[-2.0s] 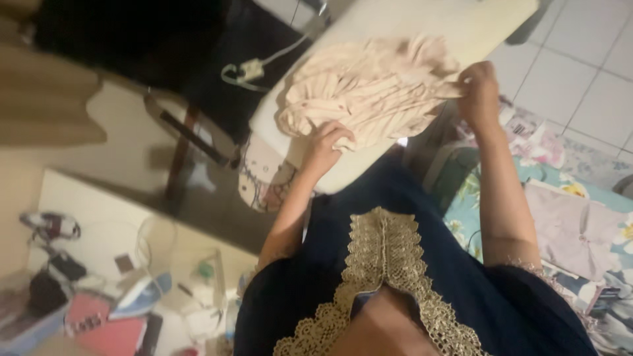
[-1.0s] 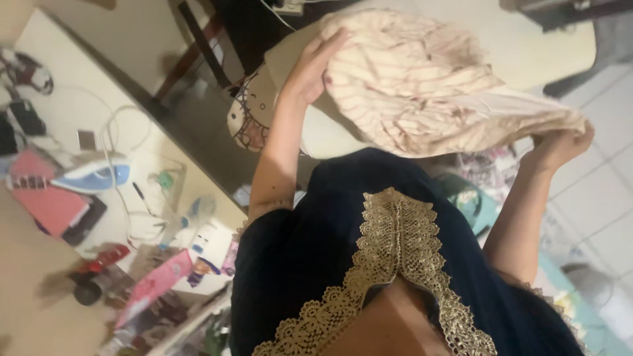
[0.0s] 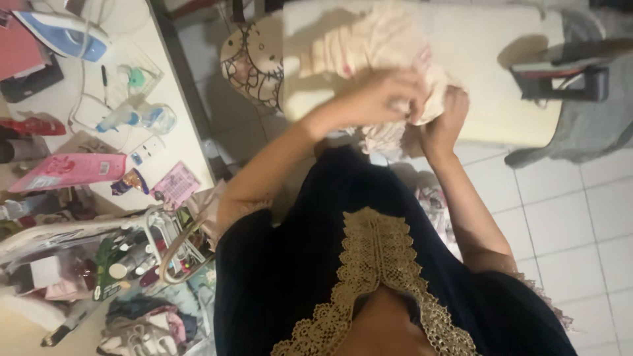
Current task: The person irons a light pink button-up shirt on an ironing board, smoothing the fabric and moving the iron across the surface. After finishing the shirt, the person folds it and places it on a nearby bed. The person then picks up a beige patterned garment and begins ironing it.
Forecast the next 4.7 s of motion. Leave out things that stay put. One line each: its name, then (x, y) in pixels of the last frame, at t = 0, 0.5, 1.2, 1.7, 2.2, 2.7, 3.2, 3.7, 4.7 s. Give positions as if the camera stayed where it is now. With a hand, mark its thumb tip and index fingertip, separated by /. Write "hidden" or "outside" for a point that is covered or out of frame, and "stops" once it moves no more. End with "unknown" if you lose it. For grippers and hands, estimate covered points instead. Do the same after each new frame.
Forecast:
beige striped garment: (386, 69) (400, 97) (402, 104) (380, 98) (354, 76) (384, 259) (368, 168) (354, 83) (378, 98)
left hand: (402, 112)/(407, 115) (338, 125)/(342, 119) (345, 47)/(335, 23) unknown
right hand: (420, 105)/(436, 89) (396, 137)/(400, 130) (322, 134)/(364, 96) (368, 45)/(373, 35) (437, 55)/(442, 49) (441, 113)/(443, 110) (440, 163)/(438, 168) (415, 52)/(416, 47) (451, 86)/(462, 91)

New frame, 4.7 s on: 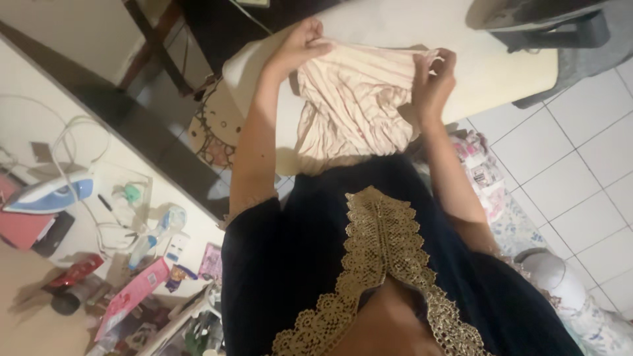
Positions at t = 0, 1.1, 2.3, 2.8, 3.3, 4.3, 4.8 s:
beige striped garment: (356, 101) (342, 112) (335, 118) (338, 116) (338, 116) (337, 118) (350, 122)
dark gray and steel iron: (549, 28) (385, 68) (331, 67) (396, 84) (350, 75) (451, 56) (446, 53)
left hand: (328, 48)/(323, 30) (316, 46)/(311, 48) (303, 36)/(299, 34) (245, 72)/(247, 72) (263, 57)/(262, 52) (308, 77)/(312, 70) (305, 127)/(292, 122)
right hand: (420, 54)/(433, 53) (384, 82)/(400, 59) (330, 71)/(343, 60) (386, 87)/(398, 74) (347, 77)/(360, 62) (404, 66)/(425, 27) (389, 89)/(384, 89)

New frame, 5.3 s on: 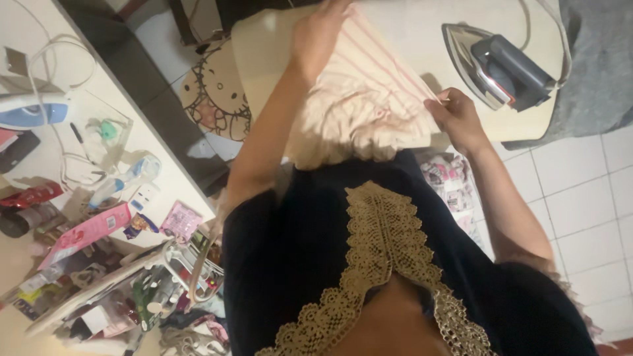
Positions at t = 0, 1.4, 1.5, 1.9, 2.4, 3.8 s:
beige striped garment: (366, 99) (353, 94) (352, 93) (350, 95) (357, 110) (357, 110)
dark gray and steel iron: (497, 67) (426, 81) (420, 78) (388, 50) (368, 23) (417, 94)
left hand: (344, 14)/outside outside outside outside outside (298, 89)/(291, 86)
right hand: (426, 105)/(430, 106) (406, 78)/(430, 80) (401, 75)/(425, 76) (370, 46)/(393, 42) (342, 14)/(363, 3) (397, 89)/(411, 86)

